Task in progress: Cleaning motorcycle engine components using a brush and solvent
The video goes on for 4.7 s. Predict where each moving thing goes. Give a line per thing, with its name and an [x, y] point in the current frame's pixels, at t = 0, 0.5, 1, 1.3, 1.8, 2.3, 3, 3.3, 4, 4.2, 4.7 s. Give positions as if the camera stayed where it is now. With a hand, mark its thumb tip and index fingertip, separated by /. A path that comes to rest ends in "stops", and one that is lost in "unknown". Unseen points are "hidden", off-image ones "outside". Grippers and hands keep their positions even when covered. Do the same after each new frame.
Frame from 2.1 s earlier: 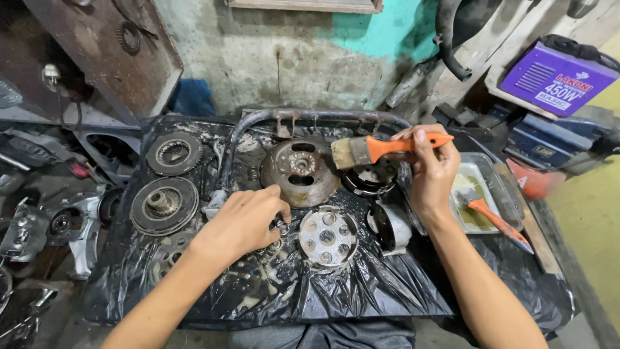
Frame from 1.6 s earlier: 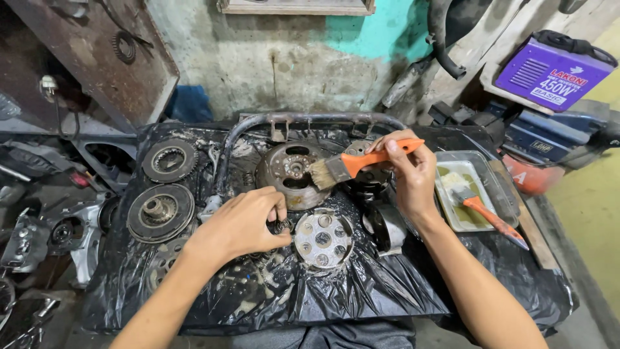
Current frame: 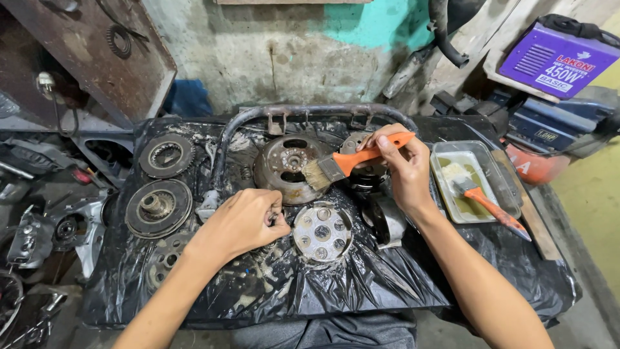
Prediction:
orange-handled paintbrush: [352, 160] [352, 160] [345, 161] [339, 162] [310, 174] [303, 201] [300, 195] [292, 205] [304, 199] [308, 201] [310, 208]
small metal bolt: [274, 216] [274, 210] [285, 193] [337, 152] hidden hidden hidden hidden hidden hidden hidden
left hand: [280, 218]/[267, 220] [278, 215]/[278, 210] [287, 202]/[284, 195] [336, 180]/[332, 155] [319, 188]/[311, 150] [309, 196]/[308, 173] [298, 195]/[297, 180] [283, 201]/[281, 190] [302, 193]/[304, 174] [306, 196]/[306, 179] [300, 197]/[299, 184]
right hand: [379, 138]/[370, 147] [378, 138]/[369, 148] [369, 142]/[361, 151] [347, 159]/[347, 145] [365, 151]/[364, 125] [361, 151]/[355, 137] [362, 152]/[354, 143] [343, 154]/[343, 154] [362, 158]/[367, 155] stops

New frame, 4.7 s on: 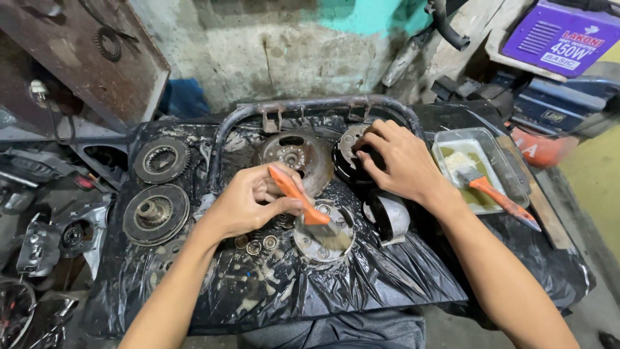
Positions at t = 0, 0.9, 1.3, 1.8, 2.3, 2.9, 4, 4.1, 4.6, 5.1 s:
orange-handled paintbrush: [308, 210] [315, 202] [348, 192] [341, 202] [367, 180] [365, 183] [350, 187] [348, 186] [345, 203] [349, 203]
small metal bolt: hidden hidden hidden [277, 192] hidden hidden [296, 194] [301, 191] [316, 201] [301, 200]
left hand: [297, 199]/[296, 186] [317, 202]/[311, 162] [294, 178]/[298, 165] [295, 194]/[292, 189] [319, 220]/[319, 209] [324, 214]/[320, 205] [298, 204]/[296, 193] [300, 200]/[297, 188] [314, 211]/[312, 203] [298, 209]/[294, 199]
right hand: [361, 155]/[365, 150] [316, 211]/[307, 161] [351, 173]/[345, 167] [351, 197]/[342, 191] [393, 180]/[388, 174] [382, 180]/[377, 174] [360, 179]/[350, 173] [349, 184]/[339, 172] [323, 210]/[316, 182] [351, 200]/[325, 180]

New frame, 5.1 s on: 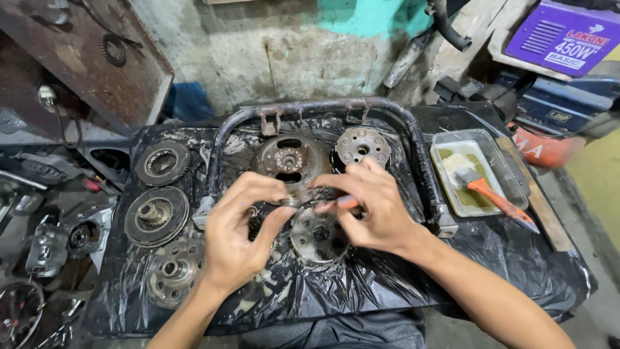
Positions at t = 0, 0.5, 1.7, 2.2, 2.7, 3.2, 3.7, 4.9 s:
orange-handled paintbrush: [343, 205] [319, 228] [373, 136] [368, 140] [370, 138] [368, 139] [370, 144] [368, 136]
small metal bolt: [293, 202] [269, 202] [317, 151] [315, 156] [312, 158] stops
dark coil spring: [321, 195] hidden [262, 227] [262, 227] hidden hidden hidden hidden
left hand: [289, 210]/[286, 200] [277, 217]/[266, 202] [321, 160]/[318, 140] [314, 160]/[314, 145] [313, 165]/[310, 148] [317, 166]/[314, 150] [312, 167]/[310, 152] [316, 166]/[313, 147]
right hand: [345, 201]/[318, 181] [303, 237]/[284, 214] [410, 114]/[398, 116] [407, 116]/[395, 120] [409, 111]/[394, 116] [405, 113]/[391, 117] [411, 116]/[395, 120] [405, 112]/[396, 115]

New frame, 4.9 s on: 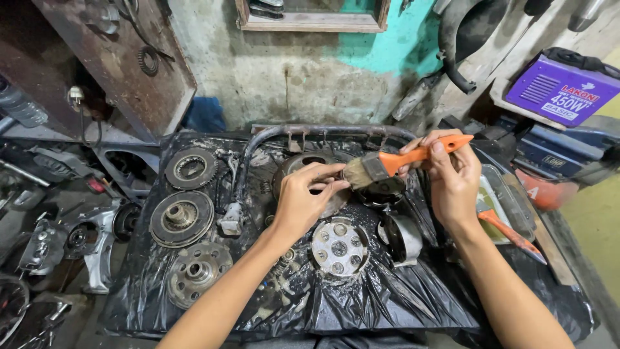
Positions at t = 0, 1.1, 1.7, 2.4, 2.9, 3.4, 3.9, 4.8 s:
orange-handled paintbrush: [399, 160] [398, 171] [398, 171] [399, 172] [399, 171] [401, 169] [399, 169] [397, 176]
left hand: [347, 182]/[345, 165] [344, 185]/[346, 172] [345, 184]/[347, 175] [346, 185]/[348, 173] [345, 184]/[347, 173] [348, 187]/[347, 171] [343, 184]/[342, 180] [340, 179]/[340, 175]
right hand: [436, 142]/[425, 143] [434, 147]/[420, 151] [432, 148]/[419, 153] [433, 149]/[418, 153] [433, 148]/[419, 153] [440, 146]/[426, 151] [438, 149]/[425, 152] [433, 150]/[419, 156]

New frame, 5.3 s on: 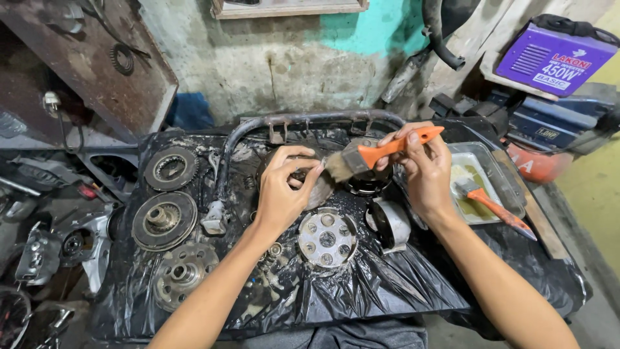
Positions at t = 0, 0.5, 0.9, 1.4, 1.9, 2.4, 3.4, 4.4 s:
left hand: [319, 168]/[319, 164] [324, 179]/[321, 163] [322, 178]/[322, 144] [327, 175]/[321, 156] stops

